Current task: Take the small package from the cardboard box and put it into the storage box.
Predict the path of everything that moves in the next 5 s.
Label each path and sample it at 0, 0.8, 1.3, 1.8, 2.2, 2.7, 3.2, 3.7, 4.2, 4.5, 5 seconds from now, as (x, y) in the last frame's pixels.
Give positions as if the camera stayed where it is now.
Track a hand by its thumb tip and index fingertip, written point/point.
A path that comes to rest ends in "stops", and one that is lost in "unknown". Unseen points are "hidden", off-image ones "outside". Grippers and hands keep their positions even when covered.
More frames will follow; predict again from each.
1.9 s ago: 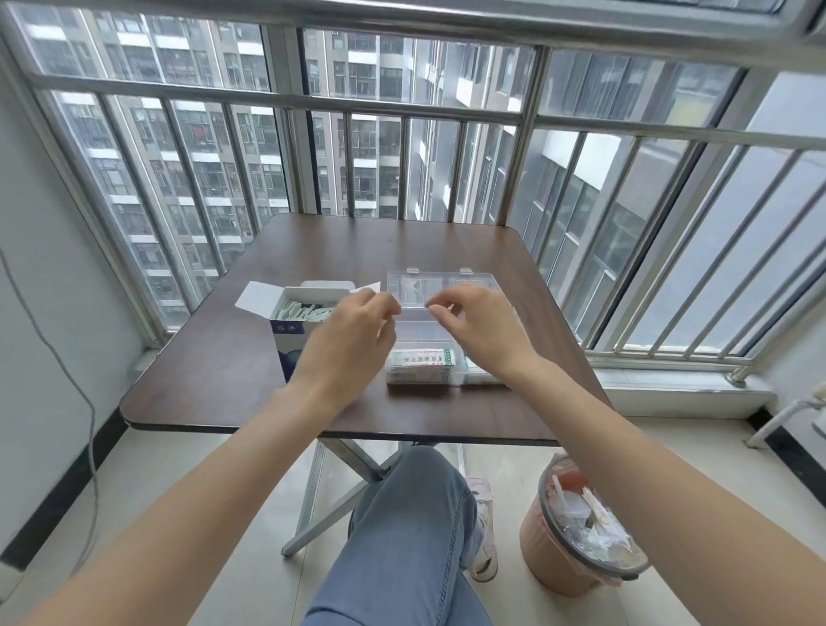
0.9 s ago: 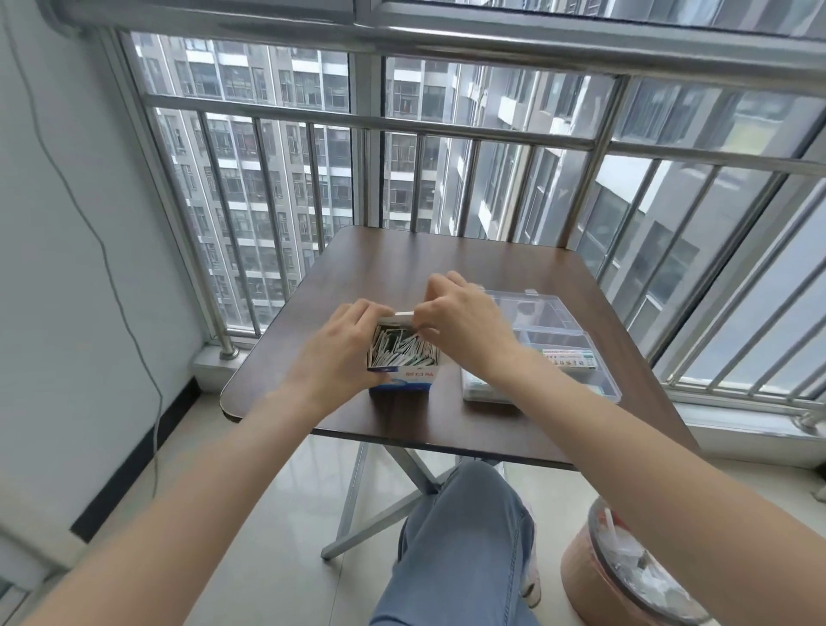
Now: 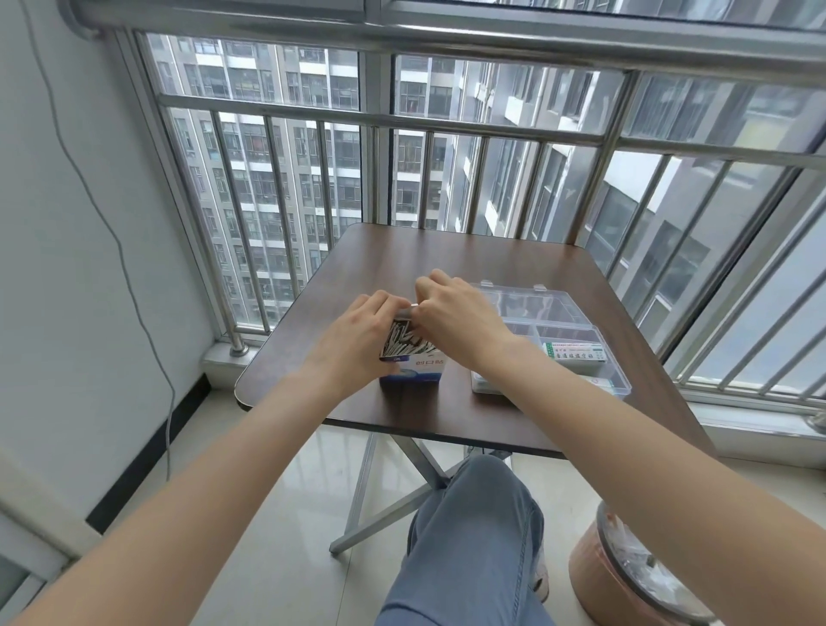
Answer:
blue and white cardboard bandage box: (412, 352) (412, 347) (393, 334) stops
bunch of white and green bandage packets: hidden (416, 314) (461, 263) (546, 295) (506, 295) (477, 313) (473, 312) (476, 312) (502, 315) (495, 308) (507, 323)
white and green bandage packet: hidden hidden hidden hidden (537, 309) (500, 352) (491, 353) (488, 351) hidden hidden hidden
left hand: (399, 361)/(406, 303) (395, 351)/(402, 290) (465, 272)/(458, 239) (541, 297)/(548, 320) (503, 301)/(505, 319) (475, 320)/(470, 330) (471, 319)/(465, 328) (476, 317)/(472, 329) (499, 315)/(510, 320) (504, 315)/(502, 309) (503, 313)/(513, 325)
right hand: (435, 347)/(436, 334) (428, 294)/(433, 303) (485, 266)/(481, 267) (560, 292)/(554, 282) (558, 293)/(557, 300) (524, 341)/(513, 340) (487, 323)/(493, 351) (494, 318)/(483, 326) (512, 319)/(518, 308) (518, 322)/(524, 305) (521, 331)/(534, 323)

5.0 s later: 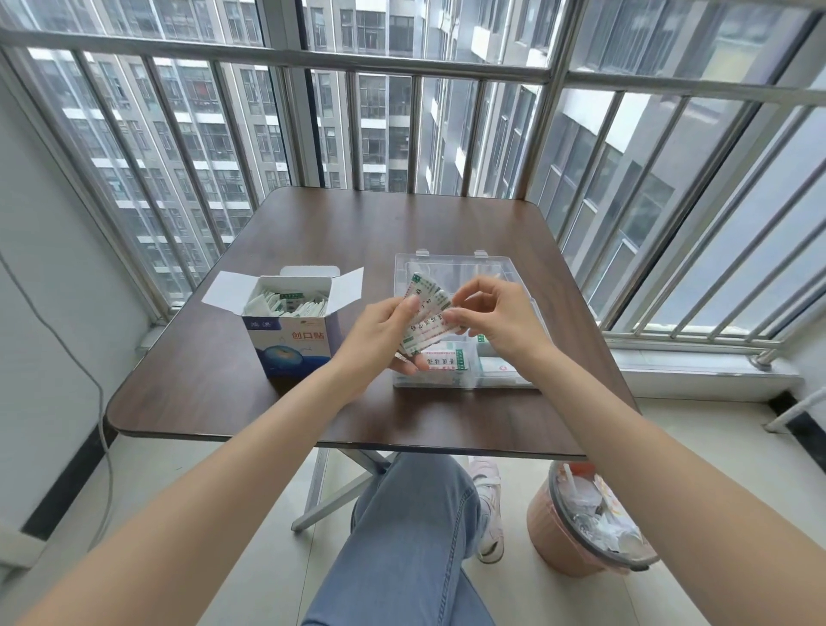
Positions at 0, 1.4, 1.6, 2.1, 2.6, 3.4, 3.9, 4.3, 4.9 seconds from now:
bunch of white and green bandage packets: (425, 310) (408, 286) (400, 284) (396, 287) (412, 291) (420, 303) (420, 291) (421, 305) (431, 304)
white and green bandage packet: hidden (441, 318) (436, 327) (427, 323) (422, 330) (423, 335) (428, 341) (427, 342) hidden
left hand: (419, 299)/(433, 311) (410, 290)/(414, 298) (398, 289)/(400, 304) (396, 290)/(394, 302) (408, 297)/(406, 308) (413, 306)/(403, 314) (413, 297)/(405, 307) (413, 308)/(404, 320) (425, 295)/(451, 311)
right hand: (441, 318)/(454, 308) (462, 310)/(469, 306) (458, 317)/(466, 315) (442, 307)/(445, 304) (433, 321)/(436, 319) (446, 327)/(426, 332) (456, 312)/(441, 321) (456, 319)/(444, 326) (442, 307)/(446, 292)

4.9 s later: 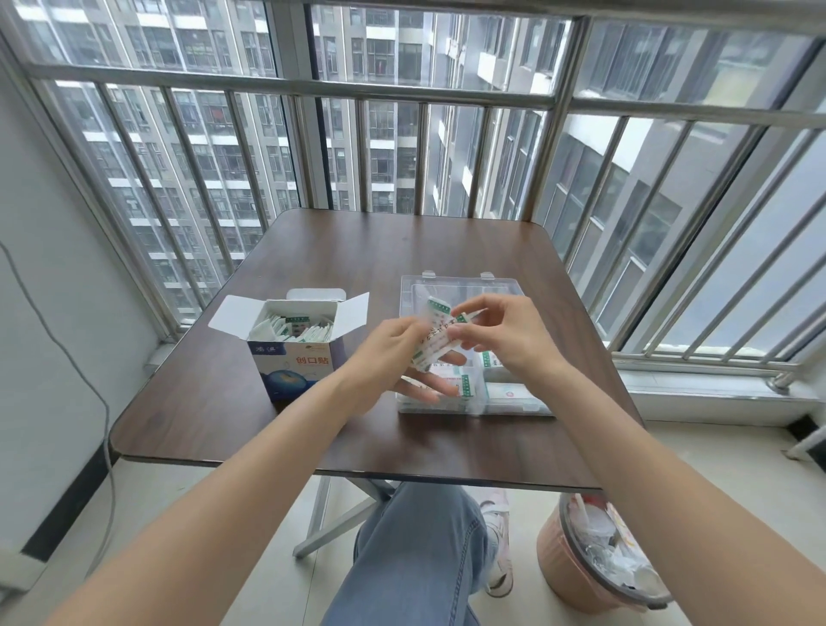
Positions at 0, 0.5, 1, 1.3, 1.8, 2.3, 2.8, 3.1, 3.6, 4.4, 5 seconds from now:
bunch of white and green bandage packets: (436, 329) (430, 325) (428, 310) (421, 308) (423, 312) (420, 322) (412, 321) (434, 329) (440, 355) (437, 364) hidden
white and green bandage packet: hidden (443, 348) (464, 336) (446, 341) (437, 352) (428, 363) (435, 366) (435, 366) hidden hidden hidden
left hand: (430, 320)/(456, 336) (444, 333)/(446, 336) (421, 316)/(420, 332) (412, 313)/(408, 327) (416, 315)/(409, 330) (413, 324)/(411, 340) (405, 326)/(421, 345) (427, 328)/(426, 334) (419, 346)/(425, 348) (408, 337)/(416, 338) (320, 331)/(324, 279)
right hand: (447, 332)/(451, 316) (457, 340)/(460, 316) (475, 322)/(476, 308) (459, 323)/(458, 316) (441, 343)/(447, 333) (448, 350)/(438, 346) (438, 340)/(432, 341) (450, 323)/(449, 320) (448, 345)/(454, 345) (453, 335)/(459, 336) (365, 303)/(353, 290)

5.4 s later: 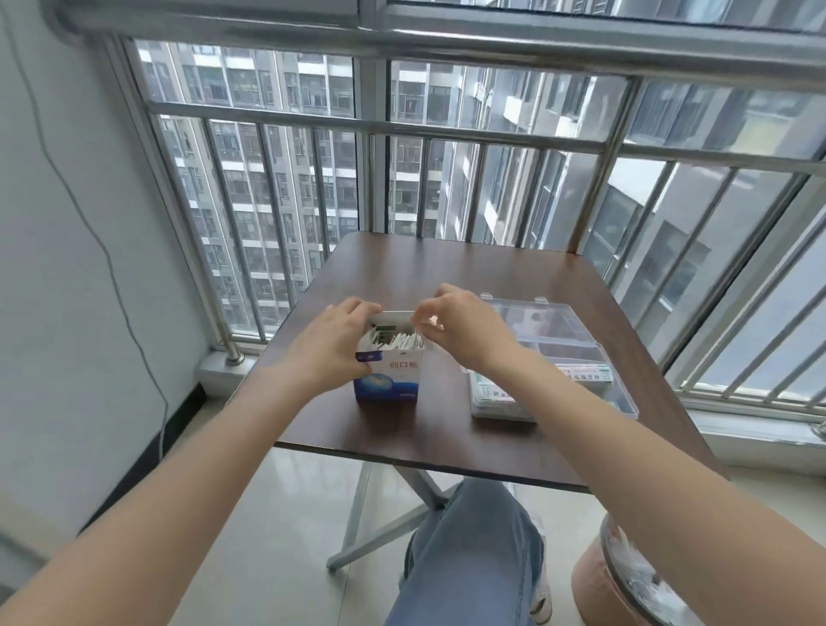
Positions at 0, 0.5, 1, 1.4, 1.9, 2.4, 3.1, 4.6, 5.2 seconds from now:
bunch of white and green bandage packets: hidden hidden hidden (404, 320) (475, 289) (514, 320) (483, 345) (505, 375) hidden
white and green bandage packet: hidden hidden hidden hidden hidden (521, 352) (491, 375) hidden hidden
left hand: (371, 368)/(381, 305) (367, 379)/(385, 318) (364, 381)/(384, 321) (368, 377)/(384, 314) (455, 294)/(458, 291) (493, 319)/(489, 334) (460, 336)/(466, 333) (484, 356)/(481, 347) (507, 327)/(498, 315)
right hand: (415, 319)/(411, 320) (393, 329)/(380, 331) (392, 329)/(391, 324) (427, 300)/(424, 299) (498, 283)/(495, 284) (546, 348)/(542, 338) (524, 366)/(507, 368) (520, 361)/(507, 364) (517, 330)/(510, 334)

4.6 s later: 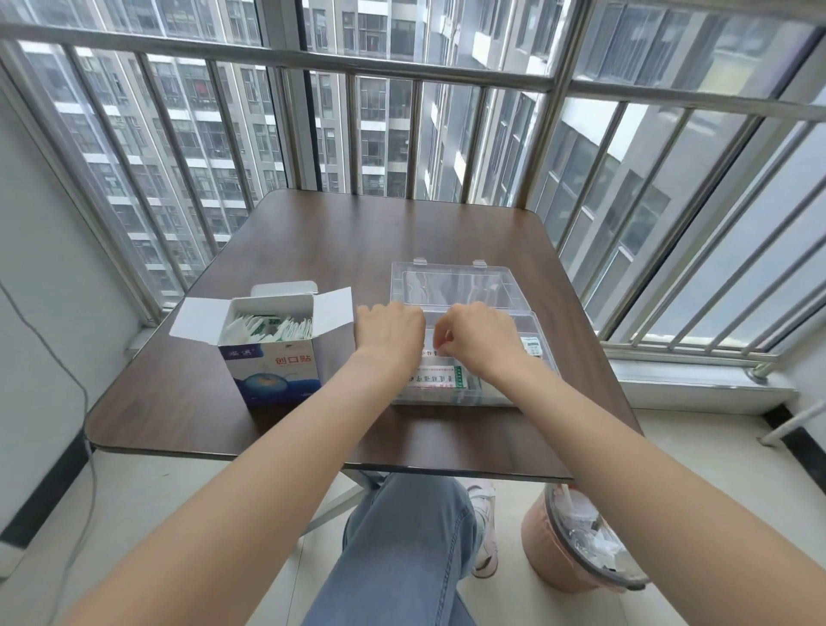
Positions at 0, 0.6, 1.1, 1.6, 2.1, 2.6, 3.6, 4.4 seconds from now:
blue and white cardboard bandage box: (272, 358) (272, 358) (253, 368) (251, 372) (254, 375) (259, 372) (248, 355) (248, 355)
bunch of white and green bandage packets: hidden hidden hidden hidden (261, 323) (273, 309) (300, 254) (431, 312)
left hand: (407, 333)/(404, 322) (411, 305)/(404, 291) (267, 360)/(249, 283) (248, 370)/(252, 299) (244, 368)/(251, 294) (260, 364)/(254, 282) (292, 267)/(294, 238) (442, 320)/(448, 316)
right hand: (445, 337)/(432, 340) (433, 306)/(426, 310) (283, 308)/(273, 301) (250, 327)/(243, 326) (259, 310)/(260, 305) (280, 283)/(280, 283) (320, 241)/(306, 225) (467, 287)/(464, 287)

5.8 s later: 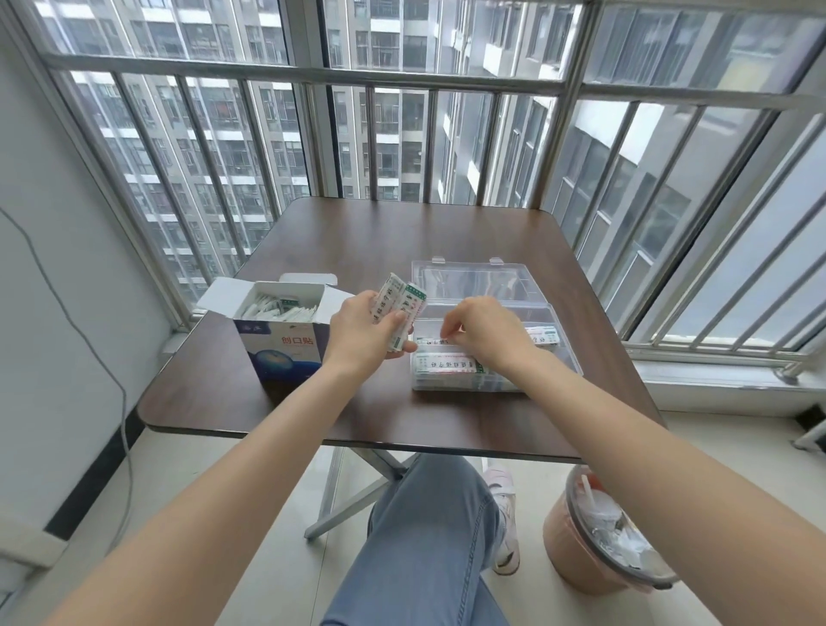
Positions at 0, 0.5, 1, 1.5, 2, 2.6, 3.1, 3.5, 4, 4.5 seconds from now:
bunch of white and green bandage packets: (396, 307) (409, 304) (441, 294) (426, 289) (415, 281) (424, 291) (419, 277) (428, 277) (410, 266) (412, 274)
white and green bandage packet: hidden hidden (460, 320) (464, 317) (458, 314) (439, 339) (439, 344) hidden hidden hidden
white and green bandage packet: hidden hidden hidden hidden hidden hidden hidden (454, 301) (446, 329) (437, 343)
left hand: (399, 311)/(397, 309) (413, 310)/(411, 306) (451, 302)/(448, 293) (441, 303)/(440, 295) (403, 288)/(414, 292) (413, 300)/(421, 304) (427, 291)/(426, 287) (440, 282)/(447, 286) (411, 264)/(416, 272) (411, 282)/(420, 284)
right hand: (453, 329)/(441, 334) (448, 310)/(443, 319) (466, 301)/(470, 292) (477, 294)/(484, 292) (477, 289)/(487, 299) (449, 323)/(465, 318) (456, 315)/(461, 312) (470, 294)/(473, 293) (457, 318)/(462, 320) (433, 314)/(447, 337)

